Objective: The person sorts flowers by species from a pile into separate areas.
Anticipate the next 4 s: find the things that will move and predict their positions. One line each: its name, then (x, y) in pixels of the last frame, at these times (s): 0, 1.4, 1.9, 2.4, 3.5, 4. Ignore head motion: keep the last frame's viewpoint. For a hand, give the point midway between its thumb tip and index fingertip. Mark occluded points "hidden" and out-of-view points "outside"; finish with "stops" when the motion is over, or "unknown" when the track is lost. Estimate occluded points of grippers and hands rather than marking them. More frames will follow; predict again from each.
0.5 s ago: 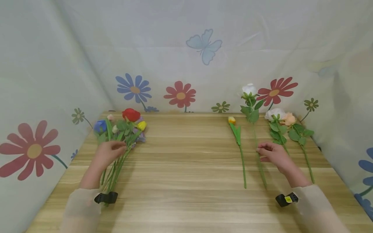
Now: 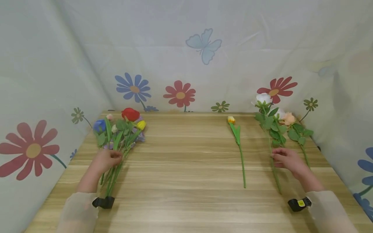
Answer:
white rose: (269, 136) hidden (271, 145) stops
red rose: (121, 142) (121, 144) (118, 138) (118, 132) (150, 123) (164, 121)
left hand: (121, 155) (119, 161) (118, 158) (118, 151) (148, 140) (162, 138)

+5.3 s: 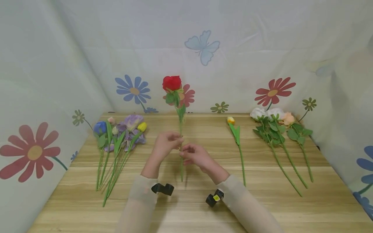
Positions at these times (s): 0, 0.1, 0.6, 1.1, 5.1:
red rose: (180, 122) (181, 122) (194, 116) (225, 115) (296, 144)
purple iris: (123, 145) (123, 145) (123, 145) (123, 145) (115, 132)
left hand: (179, 137) (179, 137) (174, 135) (150, 141) (110, 151)
right hand: (177, 151) (178, 151) (191, 147) (223, 143) (295, 157)

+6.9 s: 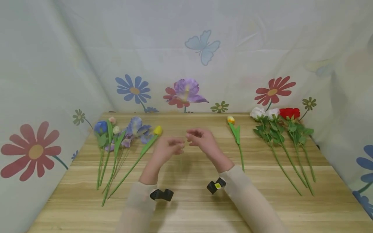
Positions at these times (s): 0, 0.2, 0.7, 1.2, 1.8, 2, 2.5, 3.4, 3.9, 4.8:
purple iris: (185, 119) (186, 120) (187, 122) (188, 128) (187, 141) (188, 142) stops
yellow tulip: (138, 160) (138, 160) (138, 160) (138, 160) (138, 160) (138, 160) (137, 161) (138, 157) (140, 151) (160, 139)
left hand: (181, 142) (182, 143) (183, 145) (167, 148) (136, 156) (133, 160) (129, 168) (130, 165) (133, 160) (154, 151)
right hand: (183, 132) (183, 132) (183, 133) (184, 138) (185, 147) (185, 149) (185, 151) (184, 151) (187, 147) (185, 147)

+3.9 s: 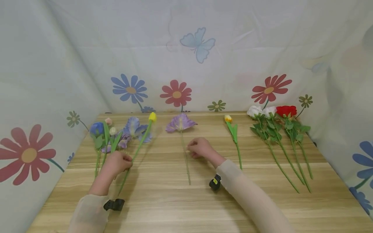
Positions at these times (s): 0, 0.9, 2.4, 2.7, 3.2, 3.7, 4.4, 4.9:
yellow tulip: (136, 152) (156, 140) (181, 133) (189, 133) (208, 137) (218, 144) (225, 151) (226, 151)
left hand: (130, 161) (151, 151) (178, 146) (173, 146) (151, 150) (126, 153) (120, 156) (121, 159)
right hand: (184, 147) (182, 147) (178, 143) (186, 140) (204, 144) (214, 148) (221, 154) (222, 154)

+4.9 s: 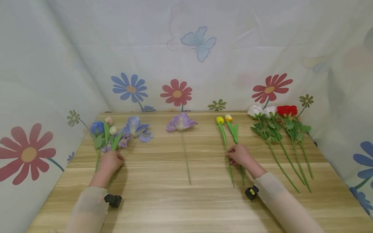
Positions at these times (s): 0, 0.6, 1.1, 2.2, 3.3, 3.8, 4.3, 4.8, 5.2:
blue iris: (126, 148) (129, 145) (135, 143) (144, 137) (166, 132) (165, 132) (168, 132) (172, 132) (173, 136)
left hand: (121, 158) (125, 157) (129, 156) (142, 150) (166, 145) stops
right hand: (222, 153) (224, 151) (224, 150) (212, 139) (173, 138) (174, 136) (170, 137) stops

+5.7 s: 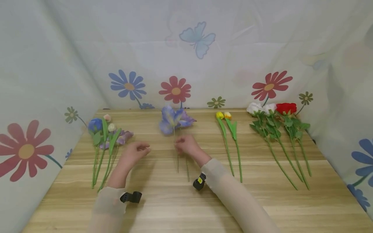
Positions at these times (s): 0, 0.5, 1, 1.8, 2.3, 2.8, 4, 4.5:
white tulip: (109, 161) (109, 161) (109, 161) (109, 158) (116, 147) (139, 136) (173, 128) (176, 129)
left hand: (147, 147) (122, 153) (109, 157) (108, 158) (116, 150) (139, 141) (172, 136) (176, 136)
right hand: (172, 144) (173, 148) (173, 149) (178, 142) (194, 136) (193, 142) (175, 144) (175, 143)

